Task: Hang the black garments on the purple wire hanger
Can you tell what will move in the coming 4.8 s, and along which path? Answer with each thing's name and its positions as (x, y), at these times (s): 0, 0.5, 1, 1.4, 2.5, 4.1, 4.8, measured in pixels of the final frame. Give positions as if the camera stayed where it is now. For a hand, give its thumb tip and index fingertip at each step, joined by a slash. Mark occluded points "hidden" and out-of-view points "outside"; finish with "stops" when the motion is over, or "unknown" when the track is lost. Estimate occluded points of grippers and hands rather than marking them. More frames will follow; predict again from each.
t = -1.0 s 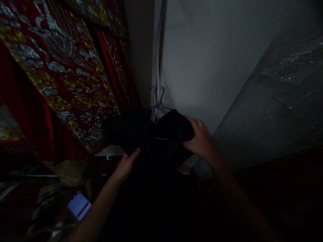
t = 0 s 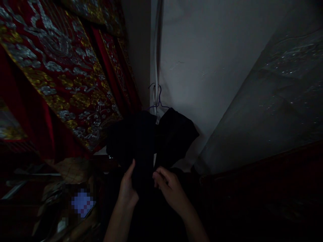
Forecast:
black short-sleeved dress: (150, 171) (147, 179) (153, 184) (152, 175) (151, 178) (146, 181) (157, 184)
left hand: (137, 160)/(143, 160) (134, 163)/(128, 159) (155, 182)/(155, 178) (158, 176)/(159, 178) unknown
right hand: (153, 172)/(155, 182) (158, 176)/(159, 187) (155, 180)/(153, 189) (164, 145)/(160, 150) (160, 157)/(160, 164) (163, 126)/(163, 129) (179, 138)/(175, 133)

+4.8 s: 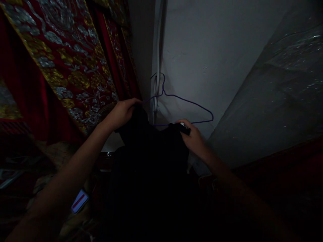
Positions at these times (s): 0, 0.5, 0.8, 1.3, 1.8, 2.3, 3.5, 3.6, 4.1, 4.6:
black short-sleeved dress: (154, 175) (164, 163) (164, 164) (162, 162) (163, 163) (138, 193) (155, 163) (157, 166) (158, 169) (153, 162)
purple wire hanger: (163, 108) (163, 108) (163, 108) (166, 100) (164, 94) (142, 145) (153, 106) stops
left hand: (134, 109)/(142, 103) (134, 104)/(133, 101) (138, 99)/(141, 99) (141, 100)/(143, 86) (145, 103)/(150, 101) (148, 160)/(146, 163) (150, 144)/(151, 141) (150, 149)/(150, 150) (152, 167)/(153, 164) (154, 170)/(157, 170)

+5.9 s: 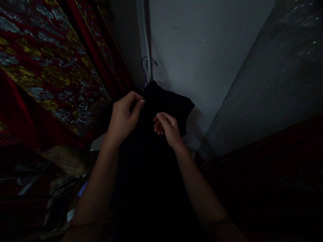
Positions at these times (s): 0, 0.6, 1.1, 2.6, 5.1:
black short-sleeved dress: (149, 158) (148, 162) (155, 166) (156, 167) (156, 154)
purple wire hanger: (147, 85) (147, 85) (147, 85) (147, 85) (158, 86)
left hand: (143, 102)/(143, 104) (119, 94)/(120, 97) (128, 137)/(128, 139) (120, 120)/(122, 119) (120, 124)/(129, 127)
right hand: (157, 114)/(154, 122) (154, 125)/(156, 130) (161, 140)/(163, 148) (167, 111)/(169, 115) (180, 110)/(187, 87)

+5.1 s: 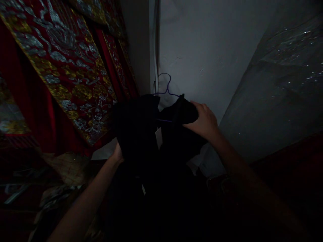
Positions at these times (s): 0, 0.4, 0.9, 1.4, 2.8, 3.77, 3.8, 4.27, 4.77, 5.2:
black short-sleeved dress: (159, 165) (159, 175) (152, 175) (152, 177) (154, 176) (155, 175) (156, 175) (151, 174) (159, 178) (159, 201)
purple wire hanger: (167, 104) (160, 111) stops
left hand: (126, 133)/(135, 136) (146, 161)/(140, 155) (147, 169)/(142, 162) (150, 167)/(143, 158) (145, 167)/(129, 159) (158, 150)/(158, 145) (156, 144)/(157, 136) (138, 112)/(140, 111) unknown
right hand: (183, 124)/(189, 104) (181, 134)/(186, 121) (160, 147)/(159, 152) (150, 160)/(144, 156) (167, 169)/(170, 176) (164, 114)/(163, 122) (163, 115)/(162, 123) (159, 134)/(157, 141) (163, 156)/(164, 166) (155, 159)/(152, 154)

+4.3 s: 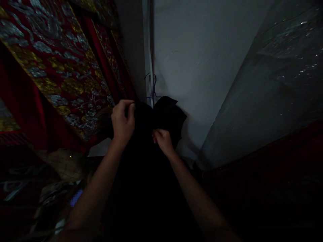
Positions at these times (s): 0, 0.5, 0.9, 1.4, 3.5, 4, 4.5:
black short-sleeved dress: (146, 168) (154, 172) (153, 193) (143, 174) (161, 160) (158, 188) (148, 177)
purple wire hanger: (153, 103) (153, 103) (153, 103) (153, 103) (155, 99) (142, 122) (138, 129)
right hand: (154, 129)/(153, 136) (159, 151)/(159, 160) (150, 154)/(147, 149) (161, 117)/(160, 122) (202, 107)/(195, 109) (173, 207)/(159, 170) (175, 119)/(177, 128)

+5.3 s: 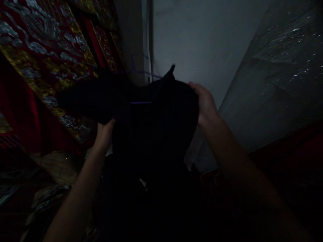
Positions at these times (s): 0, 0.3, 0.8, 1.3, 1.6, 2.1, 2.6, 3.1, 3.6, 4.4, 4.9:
black short-sleeved dress: (151, 151) (151, 159) (156, 154) (159, 168) (153, 169) (150, 170) (154, 167) (150, 168) (155, 167) stops
purple wire hanger: (137, 85) (144, 100) (150, 90) (150, 110) stops
left hand: (119, 119)/(123, 114) (140, 154)/(142, 153) (142, 153)/(140, 150) (138, 165)/(143, 165) (147, 169)/(144, 164) (140, 170)/(122, 163) (149, 174)/(150, 178) (143, 173)/(144, 179) (149, 174)/(151, 176) (149, 175)/(151, 180) (155, 177)/(158, 181)
right hand: (191, 78)/(179, 88) (185, 92)/(175, 100) (193, 91)/(187, 95) (196, 142)/(197, 140) (150, 166)/(155, 173) (154, 165)/(157, 179) (147, 166)/(147, 179) (140, 169)/(141, 180) (148, 168)/(148, 179) (149, 164)/(148, 176) (156, 164)/(154, 174)

